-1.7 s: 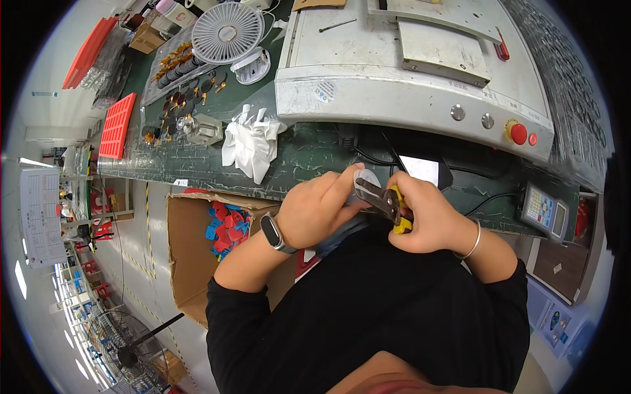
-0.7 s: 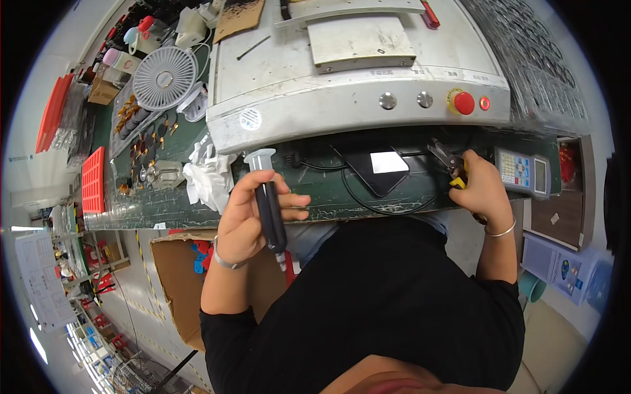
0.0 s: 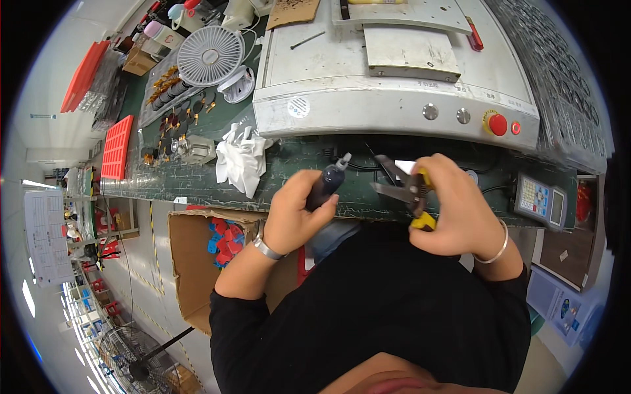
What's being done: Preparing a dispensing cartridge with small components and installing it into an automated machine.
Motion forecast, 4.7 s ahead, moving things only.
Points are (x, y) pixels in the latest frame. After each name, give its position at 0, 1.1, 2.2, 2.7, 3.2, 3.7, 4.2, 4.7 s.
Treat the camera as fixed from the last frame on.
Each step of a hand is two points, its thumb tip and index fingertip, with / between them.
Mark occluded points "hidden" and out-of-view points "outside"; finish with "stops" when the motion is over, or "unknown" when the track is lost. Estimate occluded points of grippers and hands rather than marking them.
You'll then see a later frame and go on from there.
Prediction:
syringe cartridge of black glue: (321, 191) (333, 220) (346, 221) (337, 214) (337, 213) (348, 219) (364, 247) (367, 276)
yellow-handled pliers: (414, 194) (393, 197) (405, 208) (450, 180) (495, 183) (482, 167) stops
small translucent tip cap: (347, 158) hidden (378, 199) (371, 190) (371, 195) (391, 212) (407, 249) (413, 284)
left hand: (333, 200)/(324, 179) (346, 229)/(326, 207) (341, 233)/(356, 210) (337, 226)/(348, 203) (342, 228)/(345, 199) (351, 233)/(352, 203) (361, 260)/(368, 232) (361, 294)/(379, 262)
right hand: (419, 222)/(420, 175) (400, 227)/(393, 200) (430, 245)/(399, 232) (467, 232)/(425, 199) (494, 199)/(507, 171) (393, 223)/(398, 197) (411, 258)/(431, 245) (419, 292)/(437, 278)

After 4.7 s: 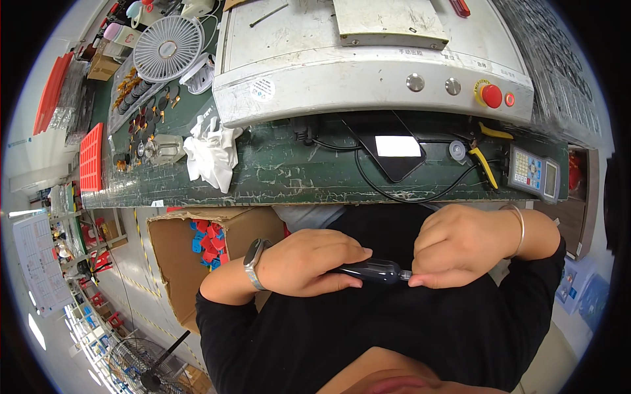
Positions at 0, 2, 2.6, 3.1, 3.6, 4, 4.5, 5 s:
syringe cartridge of black glue: (359, 270) (328, 218) (330, 201) (326, 188) (316, 191) (331, 185) (317, 227) (187, 264)
round translucent end cap: (456, 150) (456, 150) (456, 150) (468, 143) hidden hidden hidden hidden
left hand: (354, 289)/(370, 254) (331, 230)/(327, 199) (326, 218)/(327, 187) (322, 209)/(322, 178) (317, 205)/(314, 174) (328, 203)/(329, 174) (345, 232)/(325, 229) (208, 285)/(199, 274)

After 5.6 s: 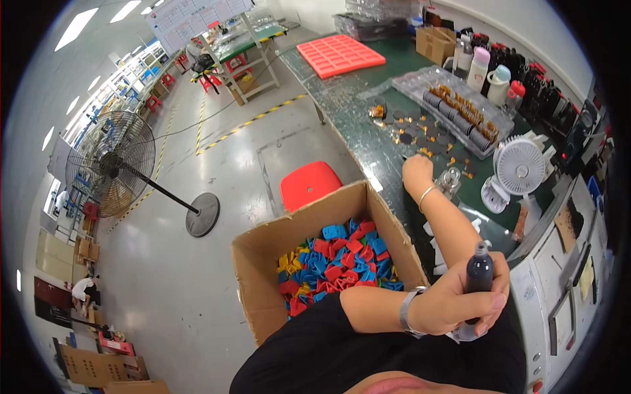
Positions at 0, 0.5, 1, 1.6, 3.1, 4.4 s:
syringe cartridge of black glue: (478, 283) (495, 347) (526, 361) (546, 314) (572, 321) (565, 326)
metal tweezers: (405, 158) (536, 186) (572, 282) hidden hidden hidden
left hand: (501, 304)/(491, 294) (493, 364)/(494, 349) (520, 377)/(526, 363) (545, 326)/(553, 314) (566, 334)/(584, 317) (559, 331)/(575, 322)
right hand: (414, 168)/(416, 167) (510, 183)/(509, 171) unknown

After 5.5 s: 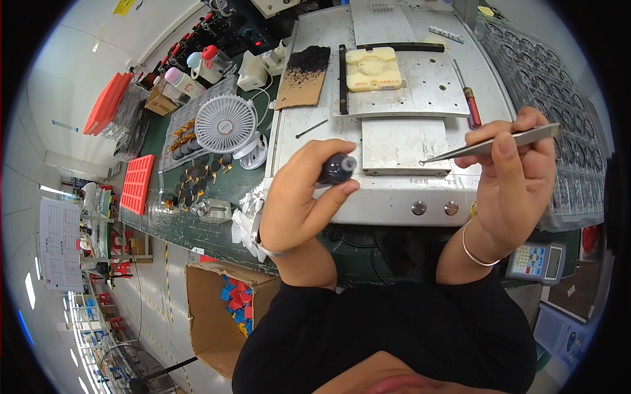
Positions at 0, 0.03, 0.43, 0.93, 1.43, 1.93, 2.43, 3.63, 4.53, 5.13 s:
syringe cartridge of black glue: (335, 169) (339, 171) (302, 193) (334, 188) (344, 187) (359, 190) (360, 171) (347, 185) stops
metal tweezers: (493, 145) (493, 146) (463, 164) (449, 195) (429, 193) (444, 195) (478, 175) (461, 199) (449, 221) (430, 213)
left hand: (352, 184)/(346, 149) (356, 188)/(353, 150) (352, 190)/(332, 174) (358, 168)/(345, 173) (356, 187)/(345, 172) (360, 192)/(358, 183) (360, 166)/(351, 162) (389, 182)/(372, 183) (373, 166)/(352, 171) (377, 172)/(359, 174)
right hand: (505, 135)/(510, 115) (504, 135)/(510, 114) (474, 175)/(491, 131) (426, 206)/(477, 173) (415, 198)/(458, 178) (433, 193)/(454, 178) (469, 169)/(493, 150) (449, 210)/(498, 180) (416, 218)/(460, 213) (405, 205)/(458, 224)

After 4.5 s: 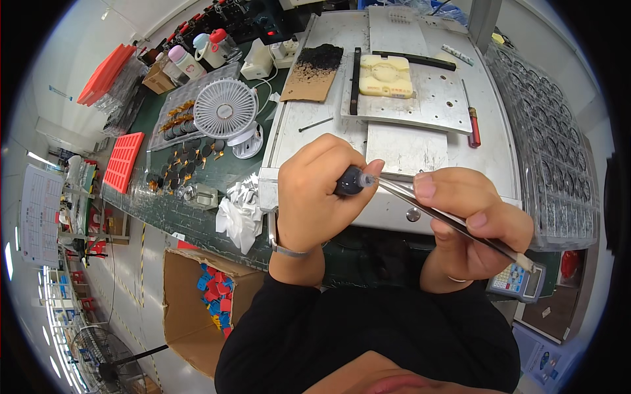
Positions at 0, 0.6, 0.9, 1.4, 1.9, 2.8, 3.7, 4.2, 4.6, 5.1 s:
syringe cartridge of black glue: (348, 181) (349, 182) (360, 194) (365, 206) (365, 203) (357, 192) (350, 194) (349, 199) (353, 203) (348, 188)
metal tweezers: (458, 226) (439, 217) (505, 225) (418, 244) (419, 247) (463, 229) (440, 250) (419, 240) (436, 230) (454, 244)
left hand: (380, 168)/(360, 169) (384, 174)/(366, 174) (394, 183)/(375, 181) (379, 202)/(374, 181) (392, 191)/(373, 186) (388, 191)/(374, 181) (388, 221)/(362, 183) (385, 221)/(362, 191) (384, 231)/(365, 198) (386, 215)/(376, 176)
right hand: (426, 221)/(470, 219) (414, 208)/(466, 230) (474, 203)/(484, 200) (397, 212)/(396, 199) (398, 208)/(406, 198) (531, 264)/(450, 172) (411, 237)/(432, 233) (405, 241)/(423, 238) (417, 233)/(438, 230) (418, 241)/(445, 230)

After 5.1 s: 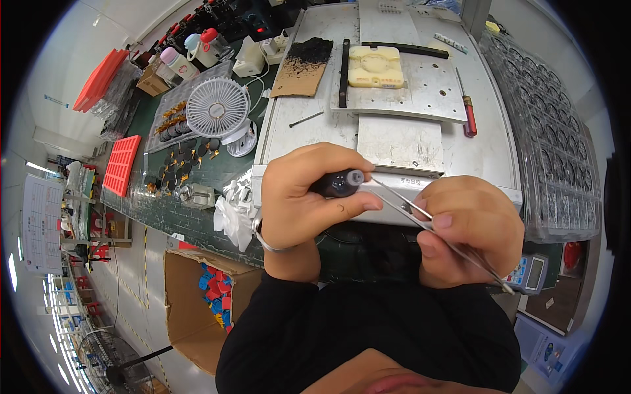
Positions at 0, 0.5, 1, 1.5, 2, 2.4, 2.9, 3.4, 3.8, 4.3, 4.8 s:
syringe cartridge of black glue: (335, 183) (339, 177) (339, 179) (340, 180) (342, 194) (344, 199) (311, 178) (307, 180) (302, 179) stops
metal tweezers: (446, 239) (438, 234) (431, 233) (439, 225) (450, 241) (455, 237) (454, 231) (451, 227) (453, 225) (463, 215) (455, 209)
left hand: (376, 209)/(364, 169) (374, 186)/(363, 154) (365, 187)/(359, 156) (363, 184)/(357, 157) (376, 191)/(360, 166) (372, 185)/(356, 169) (368, 172)/(362, 167) (370, 171)/(357, 166) (368, 173)/(355, 172) (361, 175)/(362, 166) (358, 181)/(362, 166)
right hand: (408, 236)/(434, 224) (405, 223)/(428, 212) (402, 221)/(420, 212) (411, 217)/(429, 205) (413, 237)/(437, 228) (417, 244)/(444, 224) (418, 241)/(445, 217) (411, 237)/(438, 210) (416, 236)/(441, 214) (444, 223)/(463, 195) (431, 212)/(448, 191)

